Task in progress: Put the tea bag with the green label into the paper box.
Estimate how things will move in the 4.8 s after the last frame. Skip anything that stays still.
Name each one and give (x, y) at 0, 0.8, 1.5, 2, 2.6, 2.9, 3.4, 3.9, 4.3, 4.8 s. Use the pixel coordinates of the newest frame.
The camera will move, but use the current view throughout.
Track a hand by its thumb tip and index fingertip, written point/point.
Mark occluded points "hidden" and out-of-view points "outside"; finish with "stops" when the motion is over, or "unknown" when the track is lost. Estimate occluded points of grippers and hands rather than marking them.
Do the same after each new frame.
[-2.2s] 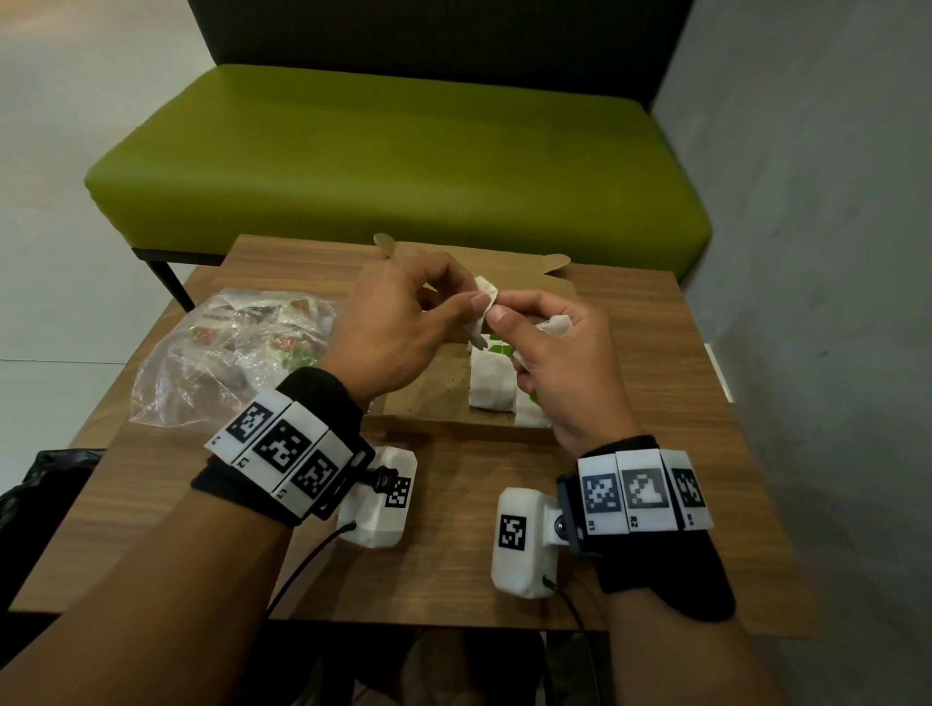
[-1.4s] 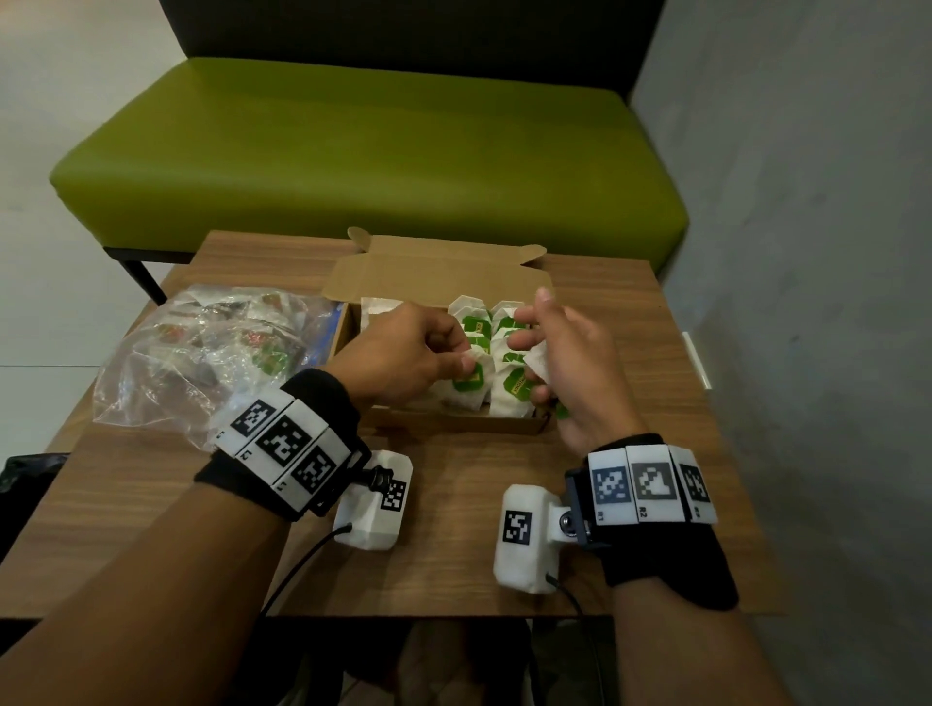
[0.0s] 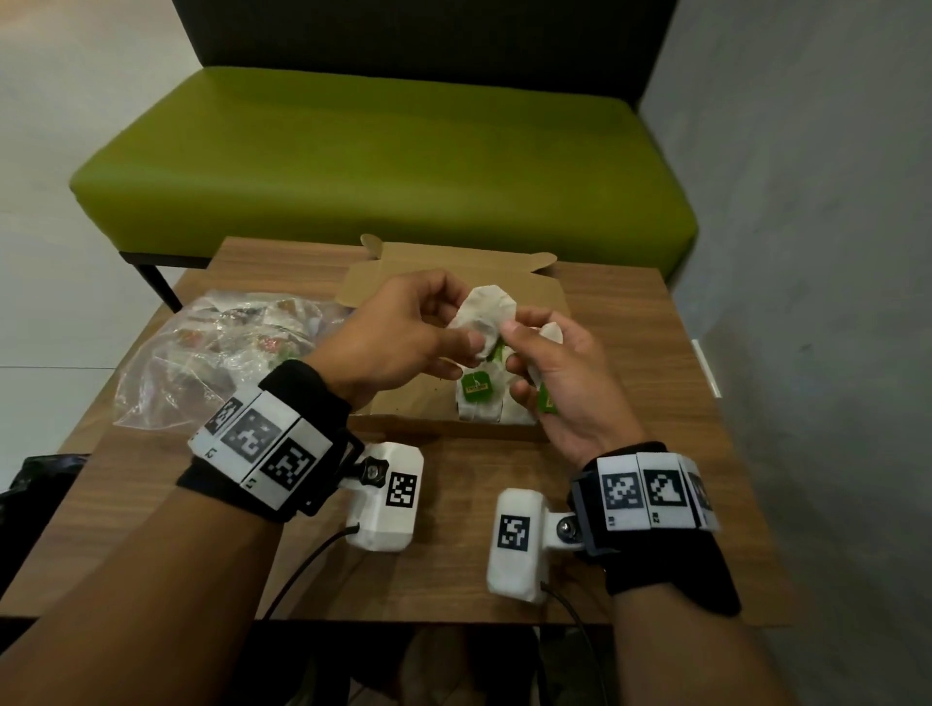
green-label tea bag: (484, 317) (475, 326) (475, 269) (449, 258) (454, 360) (455, 354) (445, 344) (478, 391) stops
green-label tea bag: (548, 349) (533, 342) (514, 344) (507, 351) (551, 320) (531, 317) (517, 321) (548, 344) (544, 353) (554, 354)
left hand: (485, 342)/(481, 316) (474, 292)/(475, 309) (459, 240)/(464, 254) (433, 225)/(441, 244) (473, 322)/(464, 335) (466, 303)/(461, 327) (469, 288)/(467, 309) (476, 363)/(479, 355) (466, 372)/(472, 363) (488, 396)/(467, 367)
right hand: (502, 324)/(507, 318) (483, 336)/(487, 335) (478, 325)/(456, 338) (464, 329)/(459, 360) (496, 311)/(504, 307) (472, 316)/(488, 309) (464, 321)/(470, 317) (504, 328)/(507, 336) (540, 337)/(524, 297) (542, 358)/(525, 319)

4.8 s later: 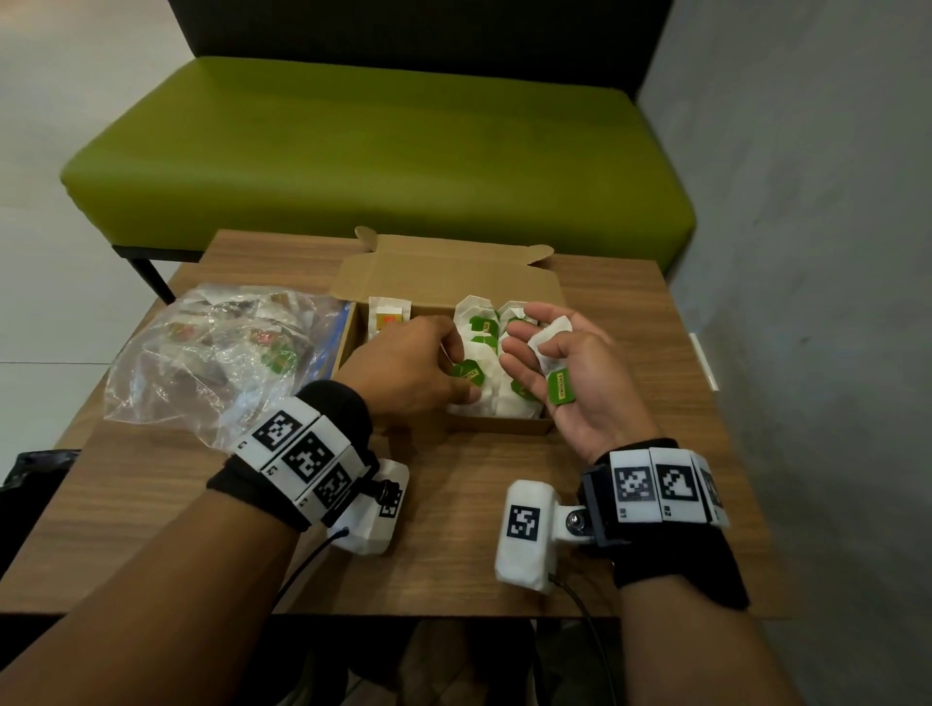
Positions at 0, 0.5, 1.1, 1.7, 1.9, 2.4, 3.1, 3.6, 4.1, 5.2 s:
green-label tea bag: (550, 346) (555, 349) (556, 349) (510, 355) (499, 356) (462, 305) (472, 318) (472, 388) (470, 388) (483, 395)
left hand: (483, 389)/(462, 360) (473, 403)/(472, 383) (489, 382)/(455, 358) (499, 346)/(502, 319) (492, 351)/(501, 324) (464, 308)/(452, 307) (476, 285)/(482, 328) (487, 376)/(472, 387) (474, 408)/(460, 373) (475, 402)/(459, 358)
right hand: (538, 350)/(521, 311) (540, 351)/(524, 314) (560, 311)/(531, 302) (505, 305)/(466, 304) (497, 301)/(457, 302) (499, 304)/(502, 291) (493, 307)/(500, 305) (519, 338)/(516, 336) (529, 374)/(535, 349) (528, 363)/(525, 358)

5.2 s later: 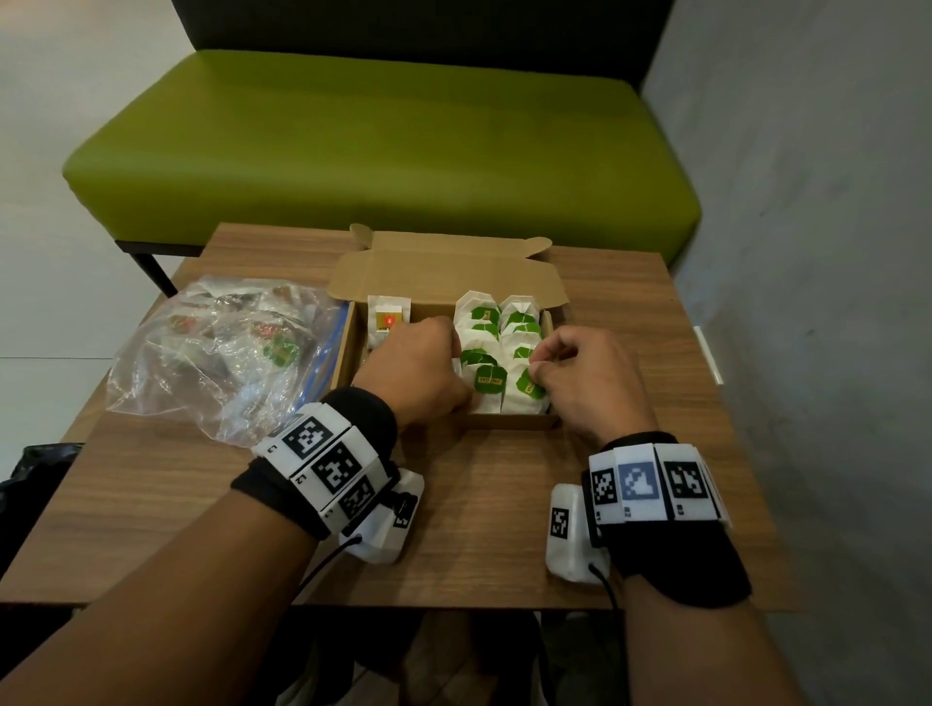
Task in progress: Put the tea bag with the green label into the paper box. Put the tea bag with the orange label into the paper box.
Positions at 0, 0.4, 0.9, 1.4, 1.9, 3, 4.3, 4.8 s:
green-label tea bag: (485, 387) (469, 390) (447, 394) (447, 394) (447, 394) (447, 394) hidden hidden
clear plastic zip bag: (227, 355) (227, 355) (163, 370) (132, 377) (137, 385) (186, 376) (232, 376) (186, 351)
bunch of tea bags: hidden hidden hidden hidden hidden hidden (323, 294) (468, 307)
left hand: (477, 394)/(461, 351) (325, 280)/(289, 287) (174, 335)/(170, 318) (129, 342)/(151, 348) (138, 356)/(153, 374) (175, 376)/(152, 384) (168, 341)/(160, 331) (415, 307)/(433, 284)
right hand: (530, 355)/(527, 351) (416, 324)/(411, 325) (269, 388)/(293, 384) (265, 386)/(289, 380) (246, 411)/(240, 388) (241, 415)/(239, 416) (332, 269)/(307, 261) (470, 279)/(446, 270)

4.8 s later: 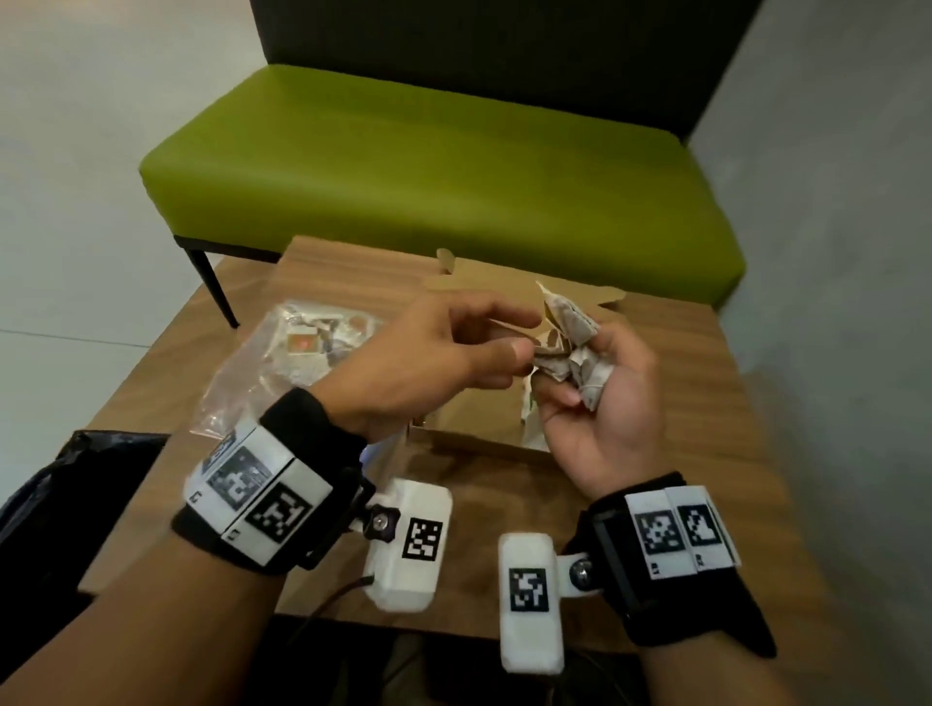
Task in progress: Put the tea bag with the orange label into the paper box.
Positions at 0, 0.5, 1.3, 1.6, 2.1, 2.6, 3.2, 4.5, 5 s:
bunch of tea bags: (572, 354) (586, 363) (590, 380) (598, 383) (585, 382) (570, 401) (573, 341) (516, 422) (548, 394)
orange-label tea bag: hidden hidden (613, 363) (630, 369) (649, 290) (588, 288) (573, 328) (489, 371) (490, 375)
left hand: (525, 349)/(539, 328) (600, 390)/(576, 313) (604, 384)/(613, 341) (598, 378)/(603, 347) (584, 294)/(597, 306) (561, 288)/(579, 294) (520, 309)/(519, 300) (458, 341)/(464, 345) (487, 314)/(469, 311)
right hand: (572, 326)/(559, 318) (583, 339)/(563, 341) (589, 339)/(573, 318) (626, 313)/(549, 309) (574, 325)/(569, 319) (527, 327)/(538, 342) (520, 326)/(516, 334) (474, 442)/(480, 441) (565, 313)/(501, 361)

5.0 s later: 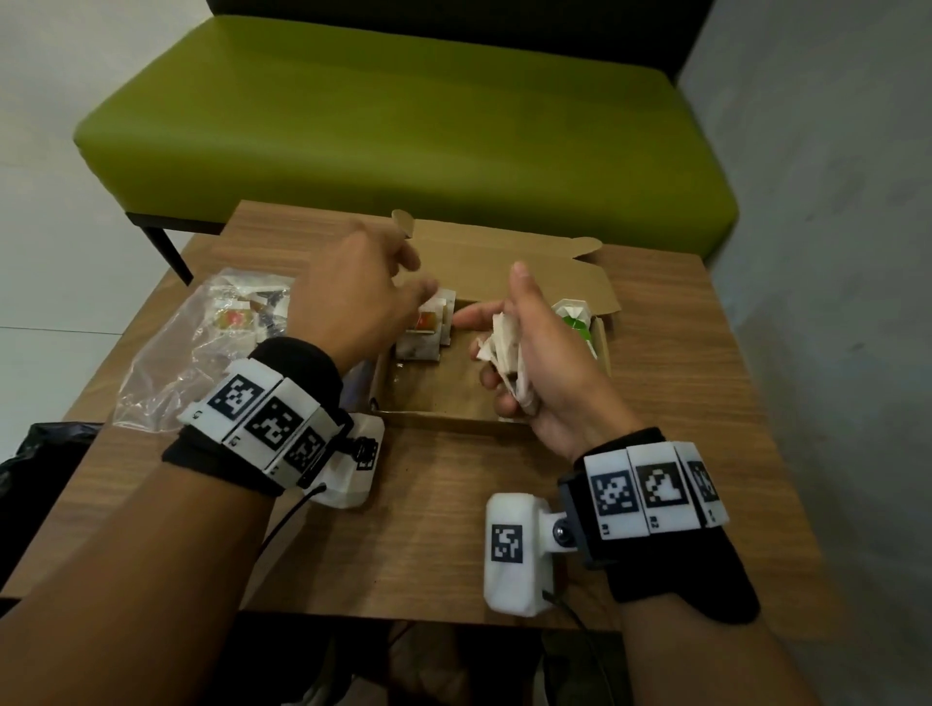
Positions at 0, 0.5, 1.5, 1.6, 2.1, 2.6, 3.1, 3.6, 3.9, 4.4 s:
bunch of tea bags: (507, 357) (502, 348) (525, 358) (524, 362) (529, 365) (522, 370) (464, 391) (448, 382) (491, 372) (514, 380)
orange-label tea bag: hidden (473, 317) (470, 268) (463, 272) (409, 246) (413, 343) (403, 334) (385, 326) (404, 343) (404, 343)
left hand: (439, 272)/(421, 270) (480, 326)/(476, 300) (445, 262)/(458, 251) (435, 272)/(457, 260) (403, 231)/(421, 222) (423, 316)/(427, 311) (403, 317)/(391, 294) (401, 315)/(388, 300) (400, 307)/(388, 308) (476, 317)/(476, 290)
right hand: (520, 263)/(454, 322) (479, 293)/(479, 292) (507, 247)/(480, 285) (488, 269)/(485, 288) (502, 272)/(492, 281) (491, 284)/(481, 295) (418, 333)/(427, 331) (399, 336)/(407, 341) (491, 277)/(461, 308) (541, 236)/(464, 264)

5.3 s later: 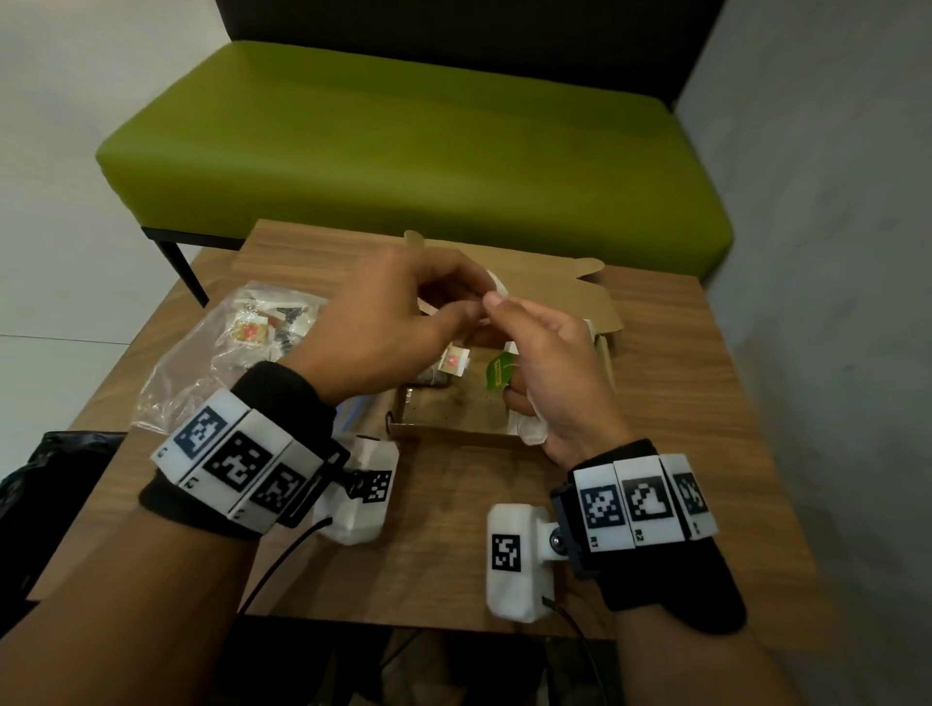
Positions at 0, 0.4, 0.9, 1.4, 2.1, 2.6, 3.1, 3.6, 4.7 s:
bunch of tea bags: (520, 399) (523, 391) (534, 385) (508, 376) (492, 386) (481, 403) (522, 327) hidden (495, 373)
orange-label tea bag: (492, 291) (483, 302) (487, 296) (489, 274) (467, 283) (437, 274) (453, 330) (464, 341) (486, 284)
left hand: (484, 306)/(497, 292) (488, 302)/(488, 279) (479, 258)/(477, 274) (492, 242)/(485, 241) (482, 287)/(476, 278) (448, 258)/(450, 255) (451, 309)/(454, 313) (461, 321)/(459, 336) (478, 284)/(483, 292)
right hand: (486, 297)/(459, 311) (497, 297)/(501, 288) (510, 281)/(515, 266) (482, 298)/(471, 293) (463, 312)/(446, 316) (435, 338)/(441, 356) (471, 310)/(471, 312) (496, 296)/(478, 283) (475, 276)/(470, 304)

